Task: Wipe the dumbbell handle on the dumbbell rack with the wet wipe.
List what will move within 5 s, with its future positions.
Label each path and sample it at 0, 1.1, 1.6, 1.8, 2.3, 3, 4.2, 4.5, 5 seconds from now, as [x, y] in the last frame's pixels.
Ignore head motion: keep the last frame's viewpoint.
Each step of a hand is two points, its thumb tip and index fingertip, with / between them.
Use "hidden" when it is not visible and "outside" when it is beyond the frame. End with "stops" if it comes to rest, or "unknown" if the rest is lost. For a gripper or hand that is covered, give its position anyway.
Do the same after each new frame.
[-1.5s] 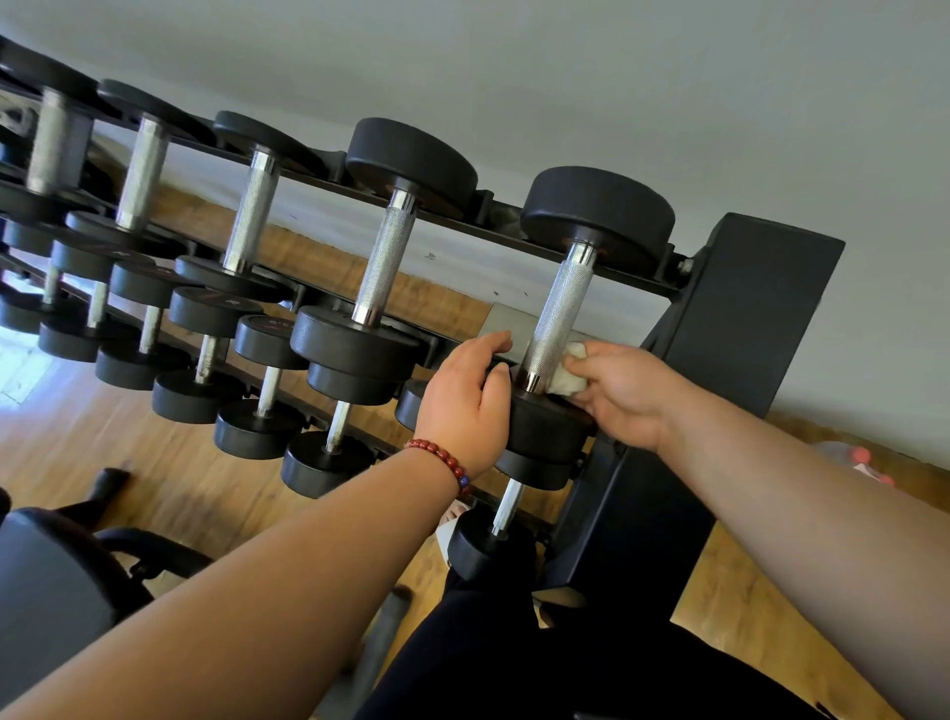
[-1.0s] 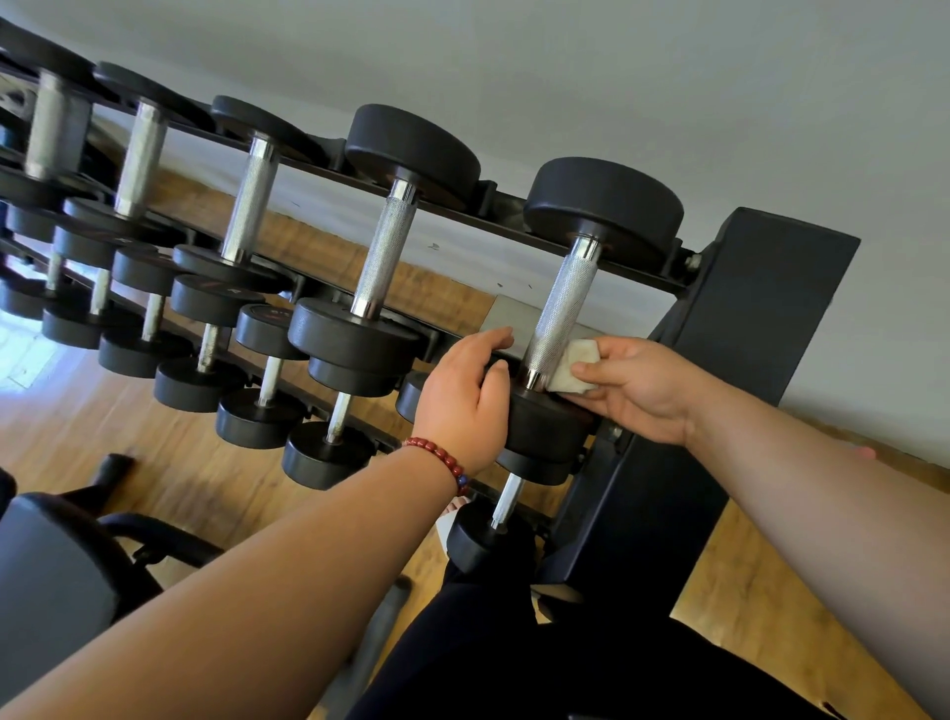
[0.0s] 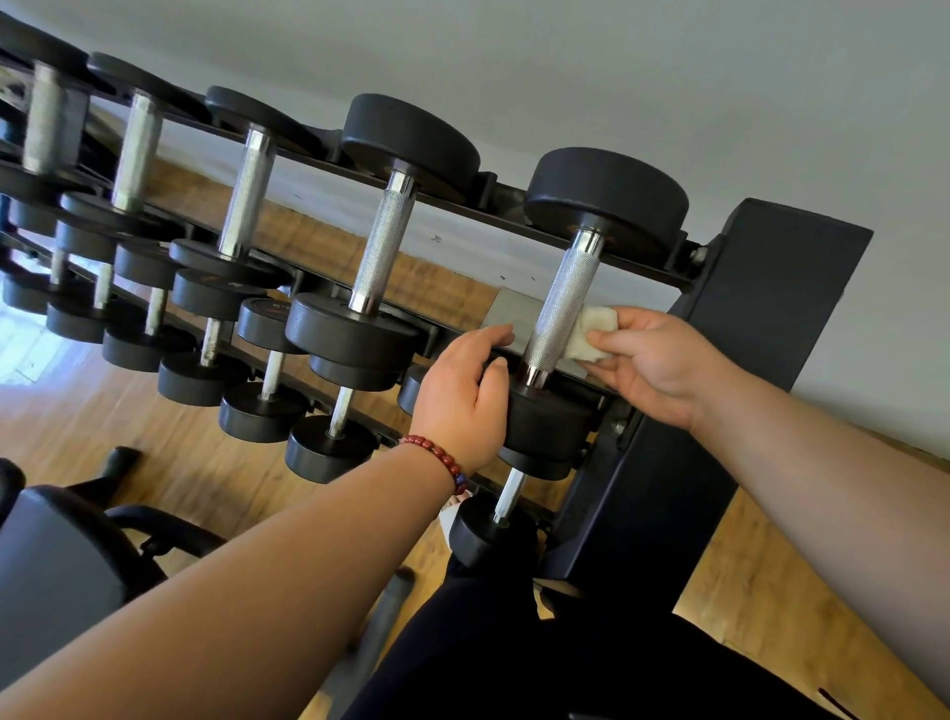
white wet wipe: [591, 333] [608, 290] [610, 294] [610, 287] [609, 298] [504, 326] [516, 335] [528, 331] [520, 345]
left hand: [492, 356]/[511, 323] [525, 349]/[524, 315] [526, 350]/[525, 315] [525, 351]/[524, 316] [524, 351]/[526, 316] [505, 308]/[520, 286] [524, 324]/[541, 320] [529, 314]/[545, 301] [517, 328]/[543, 308]
right hand: [583, 337]/[567, 315] [595, 296]/[587, 273] [596, 301]/[590, 278] [593, 296]/[588, 269] [597, 306]/[593, 276] [515, 315]/[537, 289] [524, 354]/[533, 307] [529, 360]/[542, 315] [531, 361]/[548, 312]

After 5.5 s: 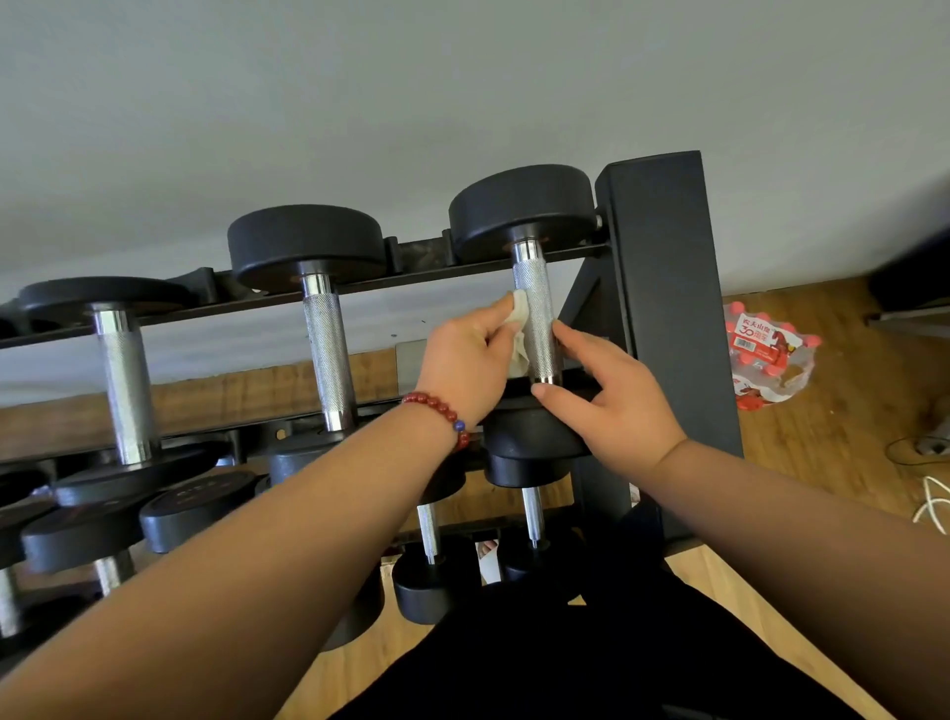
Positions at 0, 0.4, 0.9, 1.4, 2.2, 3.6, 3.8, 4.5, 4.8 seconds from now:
white wet wipe: [518, 333] [514, 314] [531, 345] [520, 303] [515, 311] [510, 301] [512, 320] [507, 325] [509, 341]
left hand: [513, 322]/[518, 289] [510, 301]/[515, 274] [518, 334]/[526, 299] [507, 291]/[513, 261] [518, 287]/[520, 278] [503, 276]/[521, 277] [513, 271]/[533, 279] [510, 297]/[535, 299] [512, 317]/[538, 318]
right hand: [531, 387]/[543, 321] [516, 416]/[544, 310] [530, 405]/[548, 307] [523, 408]/[550, 307] [532, 405]/[549, 309] [521, 403]/[553, 310] [531, 403]/[551, 309] stops

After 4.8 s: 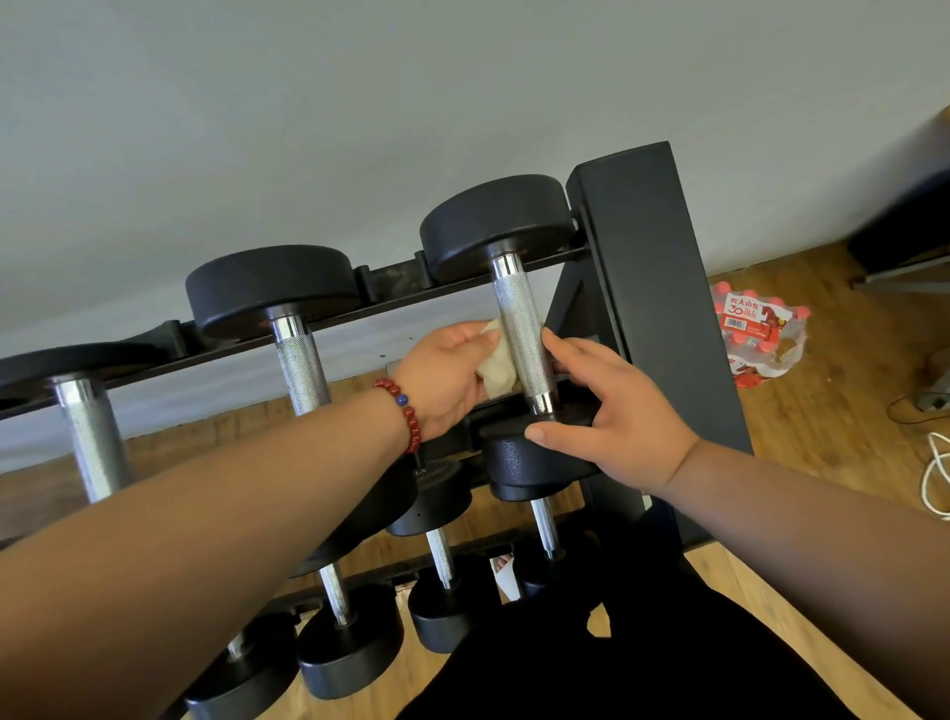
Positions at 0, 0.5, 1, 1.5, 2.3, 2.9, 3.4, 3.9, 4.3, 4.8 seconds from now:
white wet wipe: [497, 361] [496, 381] [498, 394] [488, 400] [566, 578] [580, 709] [518, 641] [456, 617] [495, 589] [523, 549]
left hand: [497, 335]/[524, 333] [495, 357]/[518, 360] [489, 366]/[510, 369] [493, 403]/[480, 360] [535, 665]/[547, 581] outside/[553, 666] [501, 680]/[496, 603] [421, 645]/[449, 576] [467, 613]/[489, 553] [503, 564]/[519, 523]
right hand: [531, 425]/[536, 324] [532, 427]/[533, 328] [518, 431]/[539, 330] [536, 438]/[544, 358] [663, 610]/[625, 540] [661, 700]/[604, 630] [577, 658]/[535, 590] [499, 643]/[490, 571] [528, 613]/[521, 553] [547, 575]/[545, 533]

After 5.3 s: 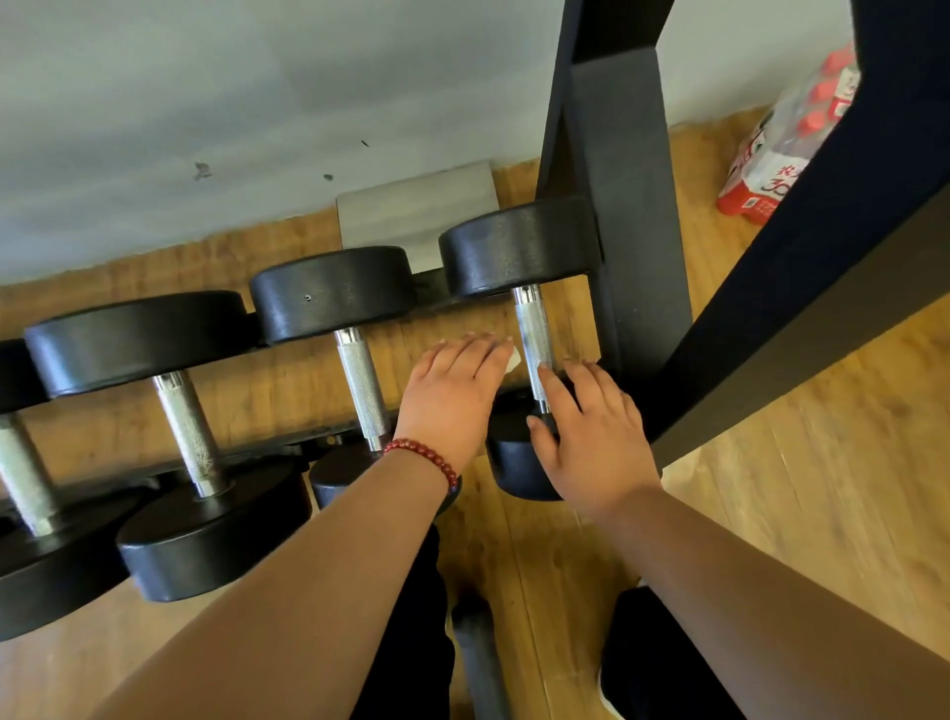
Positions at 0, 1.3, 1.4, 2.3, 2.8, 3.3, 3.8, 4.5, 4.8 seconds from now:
white wet wipe: [512, 359] [568, 381] [572, 364] [524, 343] [518, 338] [524, 344] [538, 330] [555, 339] [554, 334]
left hand: [484, 380]/[508, 318] [503, 398]/[510, 376] [506, 396]/[512, 378] [500, 408]/[530, 400] stops
right hand: [534, 414]/[547, 371] [572, 374]/[576, 368] [563, 363]/[568, 355] [530, 367]/[536, 352] [554, 362]/[524, 333] [568, 367]/[527, 334] [534, 326]/[540, 289] [552, 320]/[545, 322] [547, 319]/[541, 325]

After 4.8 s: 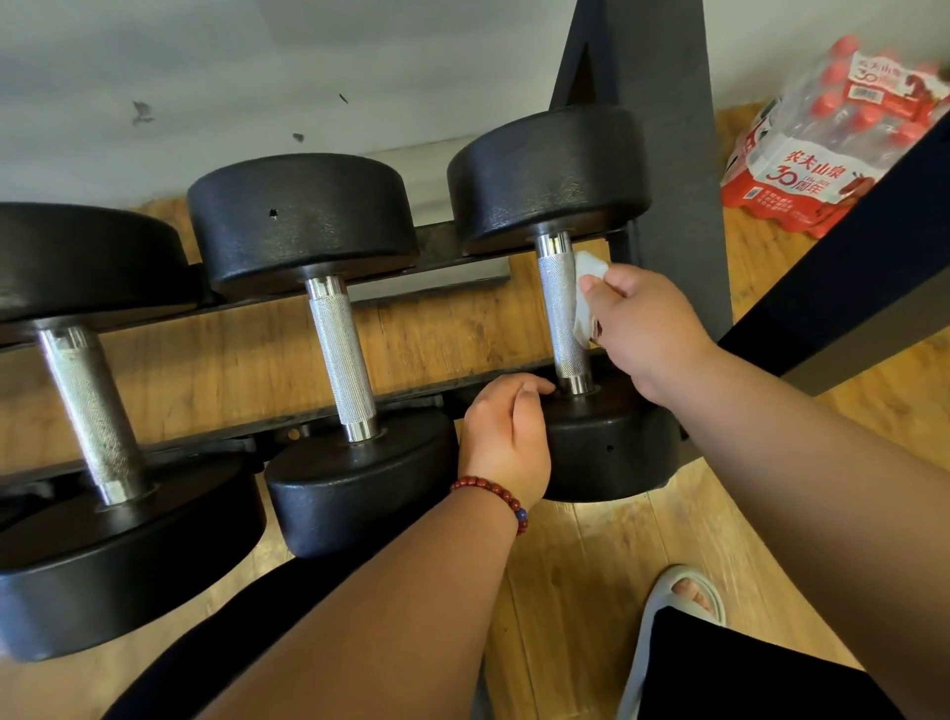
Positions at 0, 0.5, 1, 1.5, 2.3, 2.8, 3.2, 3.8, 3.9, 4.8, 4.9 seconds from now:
white wet wipe: [586, 294] [588, 297] [592, 324] [592, 331] [595, 349] [594, 321] [564, 281] [541, 292] [555, 318] [558, 353] [558, 364]
left hand: [520, 385]/[558, 381] [521, 385]/[555, 383] [521, 385]/[557, 383] [521, 386]/[555, 385] [520, 387]/[557, 383] [520, 387]/[556, 384] [519, 386]/[555, 384] [520, 382]/[557, 381] [520, 382]/[555, 379] [510, 378]/[509, 352] [509, 379]/[508, 352]
right hand: [581, 273]/[568, 285] [580, 275]/[565, 286] [595, 295]/[594, 327] [591, 302]/[582, 317] [593, 324]/[584, 326] [582, 300]/[591, 324] [597, 317]/[568, 237] [602, 308]/[529, 267] [589, 331]/[513, 298] [608, 381]/[546, 369] [585, 365]/[529, 363]

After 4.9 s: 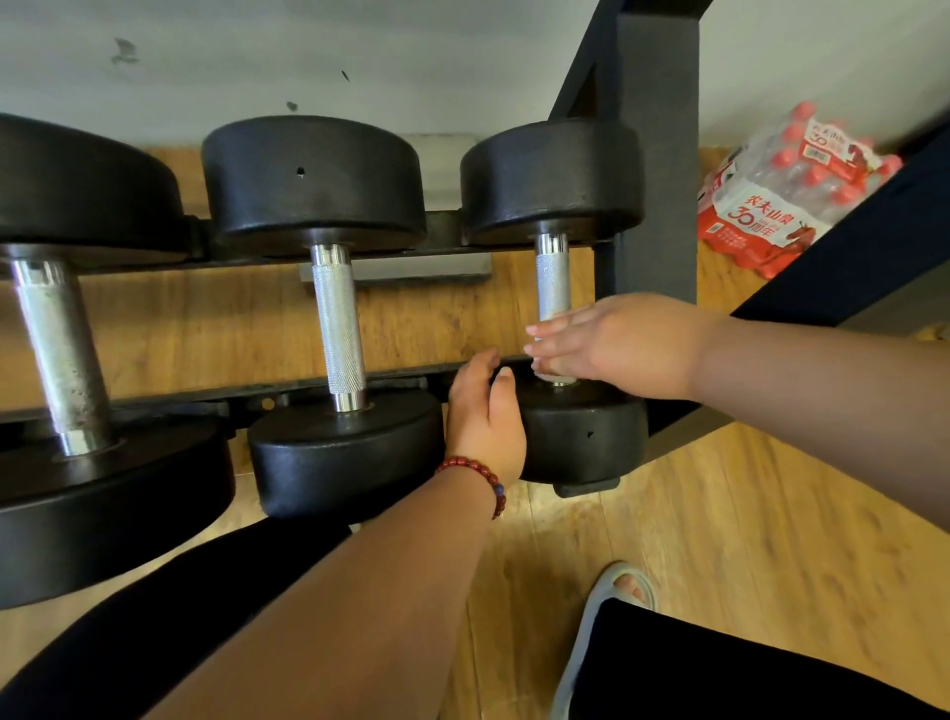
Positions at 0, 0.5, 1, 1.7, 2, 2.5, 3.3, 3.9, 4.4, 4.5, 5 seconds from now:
white wet wipe: [546, 356] [540, 316] [581, 299] [591, 329] [583, 331] [523, 321] [525, 285] [529, 317] [530, 276] stops
left hand: [499, 366]/[497, 342] [500, 367]/[502, 341] [496, 371]/[502, 344] [507, 364]/[506, 340] [550, 304]/[533, 284] [515, 293]/[504, 277] [522, 270]/[528, 264] [558, 292]/[544, 290] [565, 268]/[554, 263] [561, 284]/[545, 280] [558, 278]/[559, 275]
right hand: [572, 359]/[519, 353] [589, 336]/[530, 290] [579, 303]/[565, 287] [595, 327]/[579, 313] [590, 320]/[577, 301] [571, 339]/[580, 319] [585, 340]/[574, 347] [590, 338]/[577, 356] stops

